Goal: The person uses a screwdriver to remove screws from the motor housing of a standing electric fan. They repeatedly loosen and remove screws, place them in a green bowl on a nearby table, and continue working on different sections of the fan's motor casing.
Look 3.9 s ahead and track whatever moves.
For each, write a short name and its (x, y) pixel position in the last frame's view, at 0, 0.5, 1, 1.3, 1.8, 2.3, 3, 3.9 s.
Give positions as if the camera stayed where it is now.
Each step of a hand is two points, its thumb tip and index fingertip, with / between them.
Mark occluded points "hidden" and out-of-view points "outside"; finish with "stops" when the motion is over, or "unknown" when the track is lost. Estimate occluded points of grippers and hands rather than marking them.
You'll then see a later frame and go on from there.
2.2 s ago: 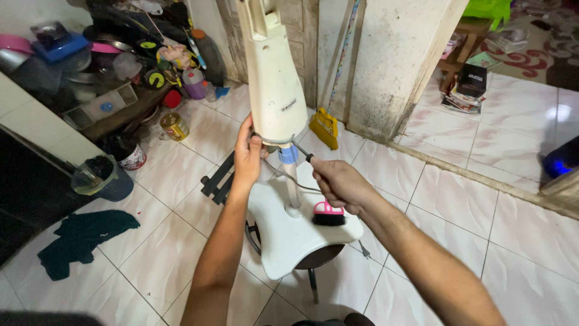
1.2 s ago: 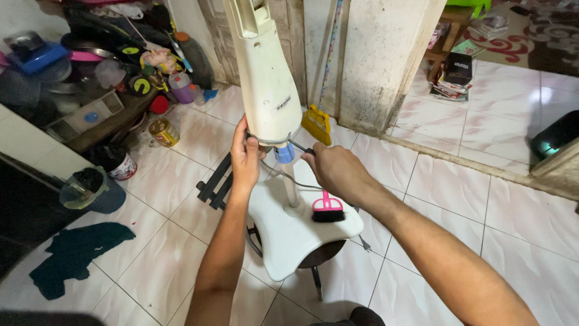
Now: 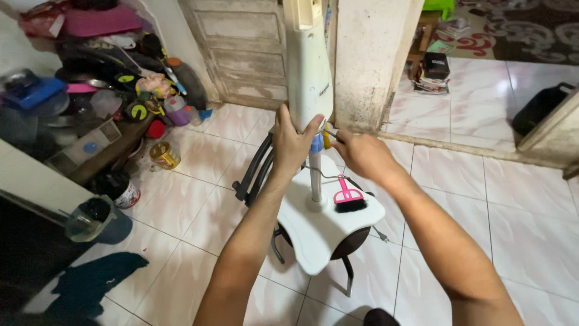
black-handled screwdriver: (337, 138) (334, 130) (330, 126) (351, 144) (392, 154) (403, 137) (318, 140) (311, 139)
white standing fan without blades: (310, 95) (315, 85) (312, 50) (297, 36) stops
left hand: (322, 117)/(294, 104) (318, 117)/(291, 98) (310, 115)/(291, 103) (301, 131)/(268, 126) (329, 138)/(345, 136) (360, 122)/(364, 117) (271, 117)/(268, 103) (280, 123)/(279, 113)
right hand: (330, 144)/(337, 139) (333, 132)/(336, 140) (334, 131)/(335, 135) (354, 134)/(344, 141) (397, 165)/(389, 147) (416, 140)/(392, 142) (325, 148)/(324, 142) (323, 153)/(325, 141)

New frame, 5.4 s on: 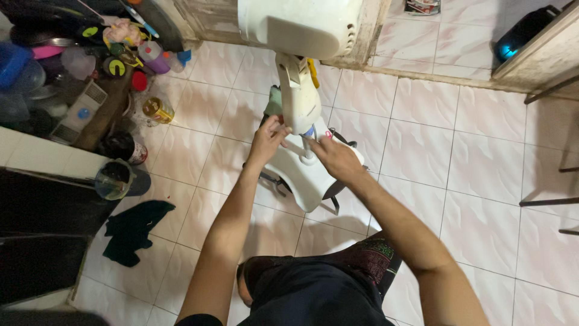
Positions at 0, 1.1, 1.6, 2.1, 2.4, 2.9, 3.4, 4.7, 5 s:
black-handled screwdriver: (312, 142) (308, 144) (337, 129) (328, 120) (327, 117) (333, 121) (332, 125) (328, 118) (328, 119)
left hand: (289, 129)/(287, 118) (288, 125)/(286, 116) (299, 129)/(288, 111) (300, 130)/(288, 111) (300, 131)/(287, 112) (297, 129)/(283, 111) (297, 128)/(285, 113) (306, 123)/(285, 107) (305, 125)/(283, 108)
right hand: (310, 151)/(310, 141) (310, 147)/(309, 160) (337, 140)/(334, 140) (330, 122)/(327, 125) (333, 127)/(334, 116) (335, 128)/(333, 115) (334, 122)/(334, 123) (332, 118)/(335, 134) (329, 122)/(329, 123)

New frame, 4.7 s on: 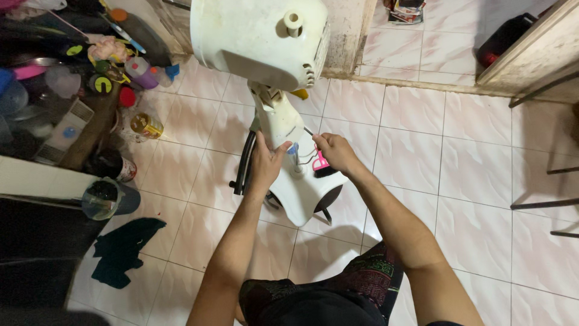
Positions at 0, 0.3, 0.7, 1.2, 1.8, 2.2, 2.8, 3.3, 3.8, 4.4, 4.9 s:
black-handled screwdriver: (313, 135) (312, 136) (316, 151) (297, 139) (283, 131) (287, 132) (284, 130) (286, 130) (286, 127) (307, 124) (297, 119)
white standing fan without blades: (280, 120) (281, 121) (284, 122) (277, 125) (275, 131) (275, 129) (274, 128) (274, 128) (274, 128) (280, 125) (282, 128)
left hand: (290, 142)/(268, 127) (289, 144)/(266, 127) (274, 131)/(253, 105) (271, 121)/(260, 96) (271, 125)/(264, 103) stops
right hand: (316, 136)/(321, 151) (314, 140)/(314, 140) (316, 157)/(316, 146) (299, 148)/(296, 135) (287, 143)/(286, 126) (297, 150)/(299, 134) (289, 143)/(295, 138) (294, 137)/(297, 134) (289, 130)/(298, 146) (306, 130)/(307, 128) (295, 125)/(299, 124)

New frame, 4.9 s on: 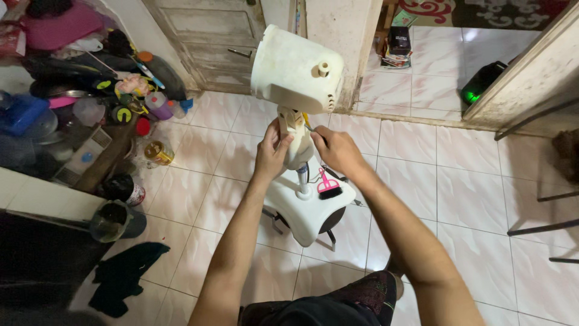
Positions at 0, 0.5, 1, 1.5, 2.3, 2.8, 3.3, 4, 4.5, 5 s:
black-handled screwdriver: (313, 131) (322, 138) (317, 134) (317, 134) (322, 135) (316, 135) (317, 137) (314, 136) (340, 154) (330, 141)
left hand: (291, 136)/(281, 117) (291, 137)/(282, 117) (291, 137)/(281, 115) (291, 136)/(281, 116) (290, 135)/(282, 116) (291, 136)/(282, 116) (290, 137)/(281, 117) (292, 139)/(283, 120) (302, 150)/(279, 127) (295, 142)/(297, 128)
right hand: (312, 135)/(314, 136) (313, 130)/(312, 136) (323, 137)/(319, 123) (319, 141)/(327, 137) (323, 137)/(318, 137) (320, 157)/(317, 140) (321, 145)/(323, 131) (308, 135)/(312, 139) (339, 147)/(338, 161) (331, 137)/(321, 141)

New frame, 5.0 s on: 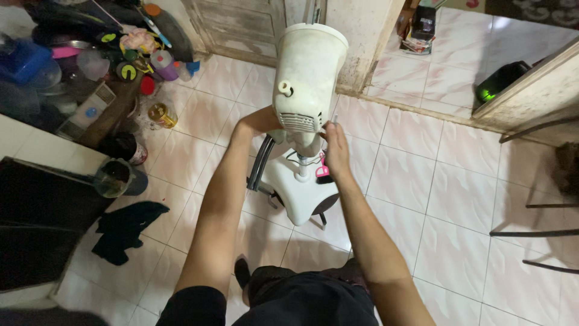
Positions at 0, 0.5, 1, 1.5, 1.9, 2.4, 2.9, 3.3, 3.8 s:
black-handled screwdriver: (331, 131) (319, 145) (343, 127) (345, 98) (322, 106) (326, 91) (336, 123) (327, 112) (338, 111)
white standing fan without blades: (305, 136) (306, 113) (299, 117) (297, 114) (301, 100) (323, 112) (402, 115) (393, 116) (396, 121)
left hand: (296, 128)/(299, 113) (316, 122)/(314, 117) (281, 126)/(284, 92) (248, 84)/(275, 63) (243, 63)/(277, 51) (236, 97)/(249, 73) (285, 115)/(259, 96) (299, 123)/(265, 110) (295, 130)/(266, 116)
right hand: (332, 128)/(322, 130) (319, 133)/(313, 122) (344, 110)/(337, 99) (305, 111)/(337, 65) (284, 109)/(323, 75) (297, 108)/(318, 54) (327, 115)/(327, 114) (323, 99)/(320, 99) (333, 94)/(326, 91)

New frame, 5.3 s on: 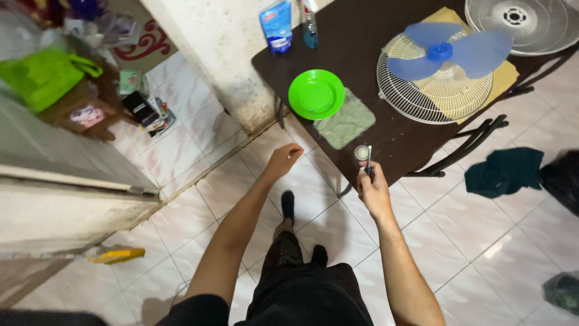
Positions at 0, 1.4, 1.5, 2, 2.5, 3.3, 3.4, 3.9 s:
black-handled screwdriver: (368, 168) (343, 114) (336, 114) (257, 199) outside outside outside outside
left hand: (301, 153)/(301, 150) (292, 56)/(294, 53) (267, 50)/(269, 47) (130, 203)/(126, 198) outside outside outside outside
right hand: (361, 171)/(360, 165) (336, 118)/(335, 114) (330, 117)/(328, 114) (258, 209)/(252, 205) outside outside outside outside

